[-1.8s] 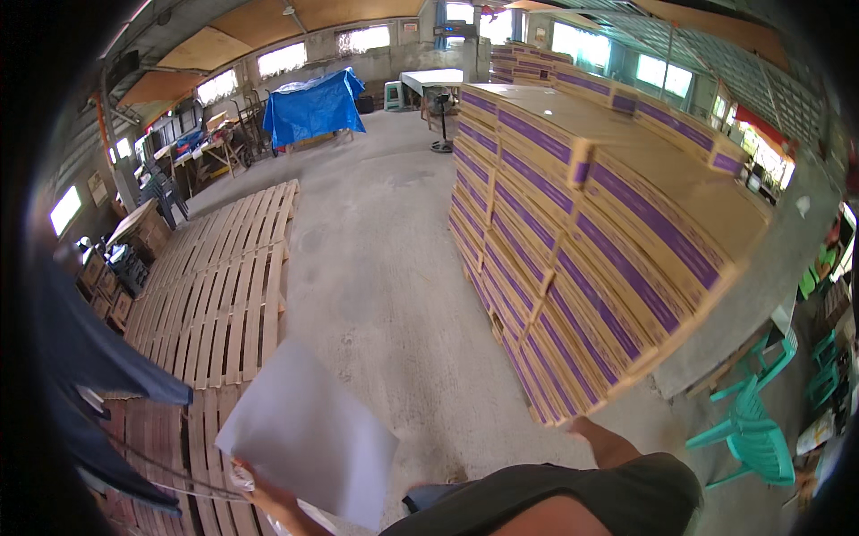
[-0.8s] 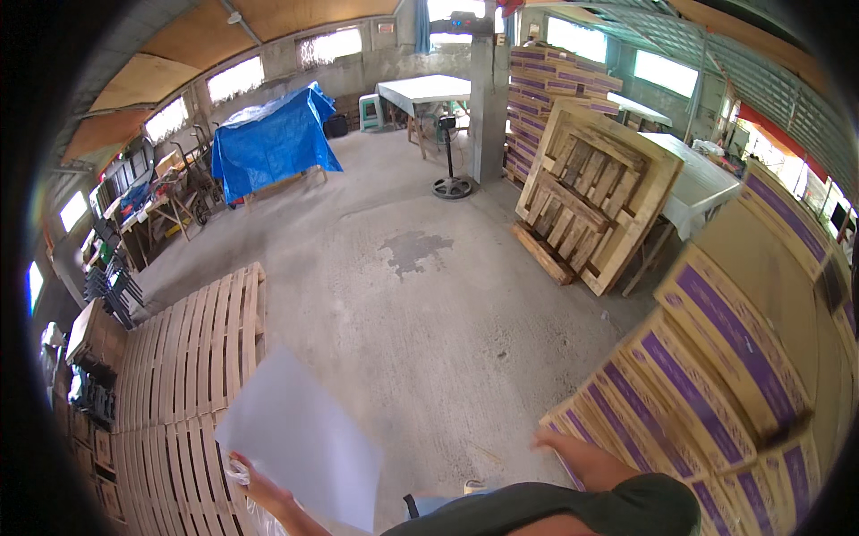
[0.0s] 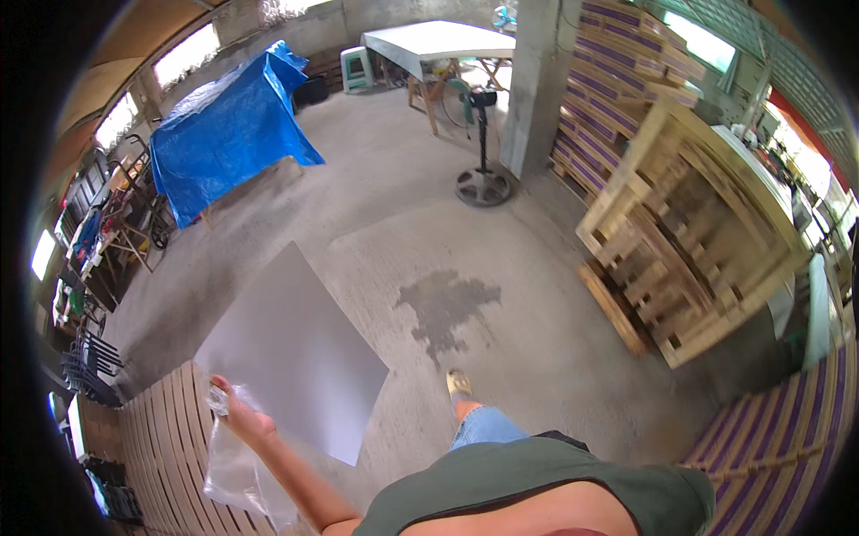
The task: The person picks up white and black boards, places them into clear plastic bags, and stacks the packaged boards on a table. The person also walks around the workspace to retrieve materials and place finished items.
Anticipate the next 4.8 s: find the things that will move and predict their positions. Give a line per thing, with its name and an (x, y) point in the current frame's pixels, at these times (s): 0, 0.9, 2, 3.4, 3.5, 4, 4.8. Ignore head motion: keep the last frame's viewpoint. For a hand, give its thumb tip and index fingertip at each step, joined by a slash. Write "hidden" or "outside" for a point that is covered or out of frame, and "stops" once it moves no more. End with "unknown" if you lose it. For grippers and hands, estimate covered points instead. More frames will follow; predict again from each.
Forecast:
white and black board: (295, 351) (333, 87) (462, 36) (491, 43) stops
clear plastic bag: (244, 469) (293, 101) (440, 32) (507, 43) stops
left hand: (216, 378)/(217, 375) (302, 82)/(299, 88) (456, 31)/(459, 34) (497, 44)/(500, 44) stops
right hand: (618, 451)/(618, 447) (500, 205)/(505, 208) outside outside outside outside outside

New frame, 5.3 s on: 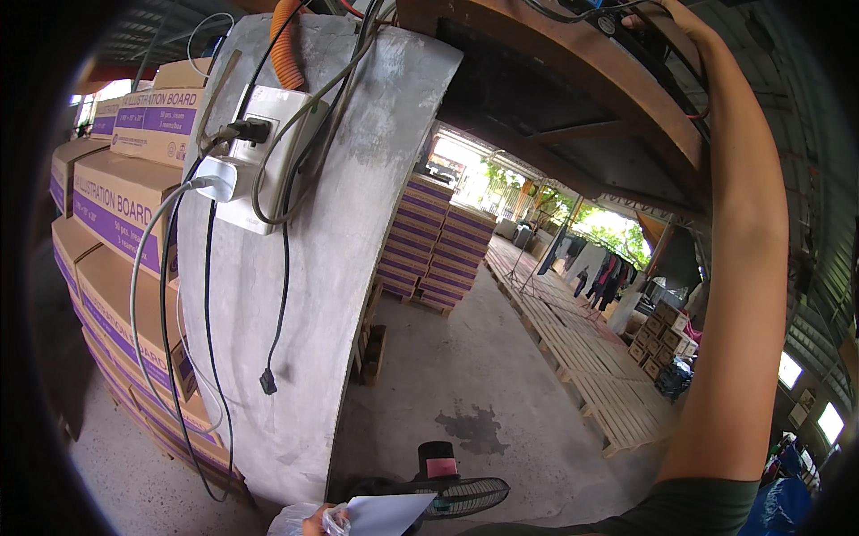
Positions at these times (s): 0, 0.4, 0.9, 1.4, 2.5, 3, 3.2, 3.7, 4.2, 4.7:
white and black board: (387, 513) (385, 515) (384, 517) (382, 519) outside outside outside (620, 466) (598, 376) (563, 329)
clear plastic bag: (295, 520) (291, 522) (291, 524) (290, 525) outside outside outside (584, 454) (575, 369) (560, 336)
left hand: (337, 519)/(343, 507) (336, 519)/(340, 509) (335, 521)/(339, 510) (332, 526)/(337, 512) (331, 531)/(328, 528) outside (542, 535)/(536, 534) (600, 445)/(596, 445) (583, 360)/(579, 359) (555, 320)/(551, 321)

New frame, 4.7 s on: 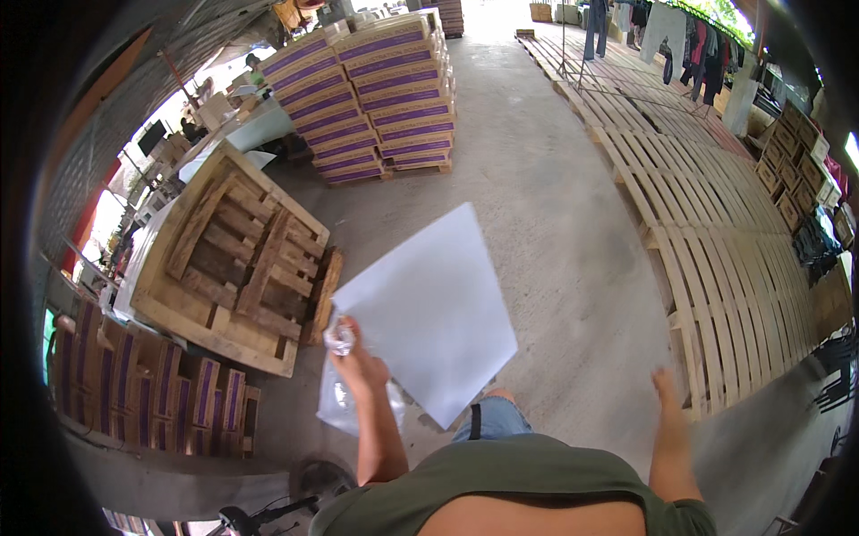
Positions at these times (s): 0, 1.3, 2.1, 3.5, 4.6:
white and black board: (429, 314) (512, 55) (509, 29) (453, 17) (411, 20)
clear plastic bag: (346, 397) (492, 55) (498, 30) (454, 17) (409, 20)
left hand: (349, 319)/(349, 319) (490, 46)/(486, 49) (494, 23)/(489, 25) (447, 13)/(444, 15) (405, 18)/(403, 20)
right hand: (650, 373)/(653, 372) (579, 87)/(580, 89) (586, 80)/(590, 83) (485, 27)/(486, 28) (433, 25)/(433, 27)

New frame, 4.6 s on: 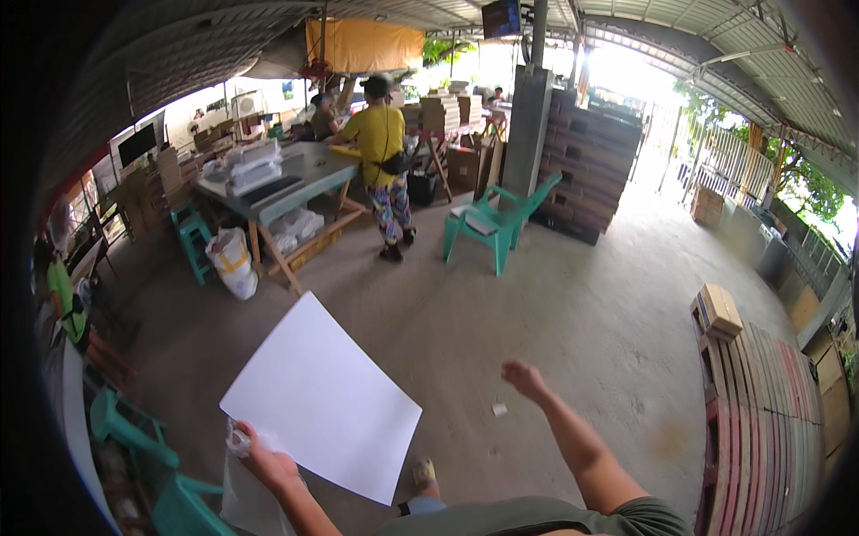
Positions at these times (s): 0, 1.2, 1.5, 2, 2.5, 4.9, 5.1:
white and black board: (326, 399) (420, 144) (433, 130) (444, 127) (444, 124) (495, 112) (499, 112)
clear plastic bag: (250, 496) (382, 152) (399, 135) (413, 130) (424, 125) (481, 111) (485, 111)
left hand: (243, 423)/(244, 416) (405, 139)/(404, 141) (421, 125)/(421, 126) (430, 122)/(429, 122) (434, 120)/(433, 121) (490, 111)/(489, 111) (492, 110)/(491, 110)
right hand: (513, 379)/(512, 375) (497, 238)/(503, 243) (494, 228)/(499, 235) (488, 180)/(492, 183) (458, 94)/(462, 90) (514, 86)/(516, 82) (517, 86)/(521, 83)

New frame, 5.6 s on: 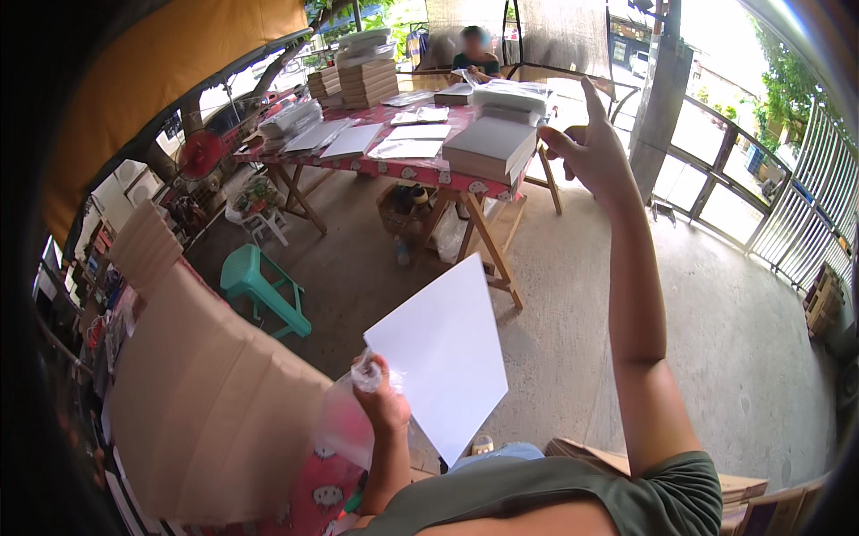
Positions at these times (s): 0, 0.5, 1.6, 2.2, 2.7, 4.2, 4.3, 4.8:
white and black board: (443, 354) (408, 251) (305, 213) (300, 202) (292, 180) (256, 194) (256, 194) (259, 186)
clear plastic bag: (346, 418) (346, 337) (275, 254) (279, 230) (291, 201) (256, 211) (255, 211) (261, 202)
white and black board: (318, 134) (318, 134) (318, 134) (318, 134) (318, 134) (326, 111) (336, 98) (343, 127)
left hand: (380, 358)/(374, 353) (357, 267)/(353, 269) (273, 224)/(268, 228) (271, 208)/(269, 215) (272, 191)/(268, 194) (229, 200)/(228, 205) (229, 200)/(229, 203) (233, 188)/(232, 194)
right hand: (540, 129)/(588, 90) (477, 69)/(502, 48) (391, 64)/(411, 52) (367, 82)/(371, 77) (345, 94)/(343, 93) (336, 107)/(341, 107) (344, 97)/(348, 96) (328, 146)/(330, 145)

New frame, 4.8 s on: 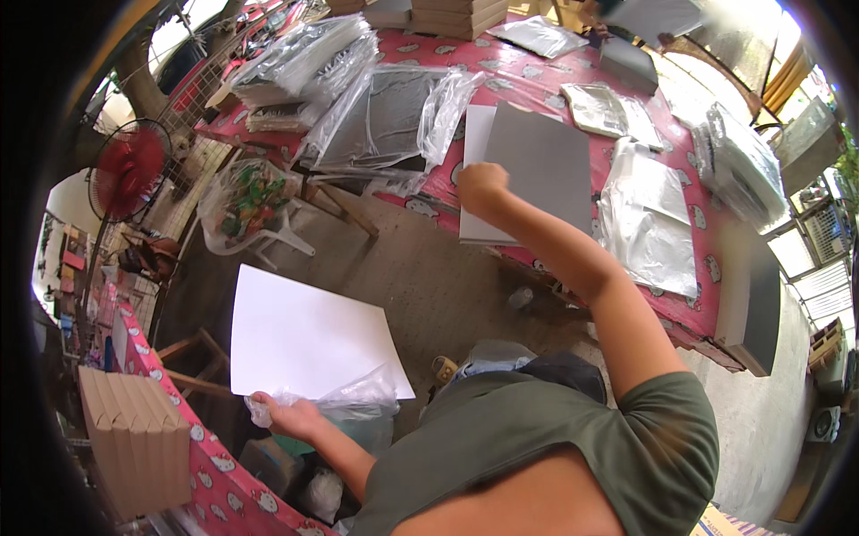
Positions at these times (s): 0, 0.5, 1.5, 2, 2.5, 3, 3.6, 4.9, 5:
white and black board: (309, 340) (359, 387) outside outside outside (534, 497) (557, 322) (550, 188) (545, 189)
clear plastic bag: (352, 407) (428, 444) outside outside outside outside (448, 483) (386, 309) (402, 317)
white and black board: (540, 167) (522, 172) outside outside outside outside hidden hidden hidden
left hand: (252, 393)/(252, 388) (317, 458)/(309, 454) outside outside outside (488, 520)/(482, 522) (435, 348)/(420, 337) (464, 250)/(480, 233) (464, 261)/(481, 241)
right hand: (477, 198)/(476, 189) (453, 228)/(449, 219) (303, 470)/(285, 460) outside outside (511, 520)/(484, 506) (621, 252)/(630, 197) (608, 230)/(599, 223) (608, 239)/(600, 232)

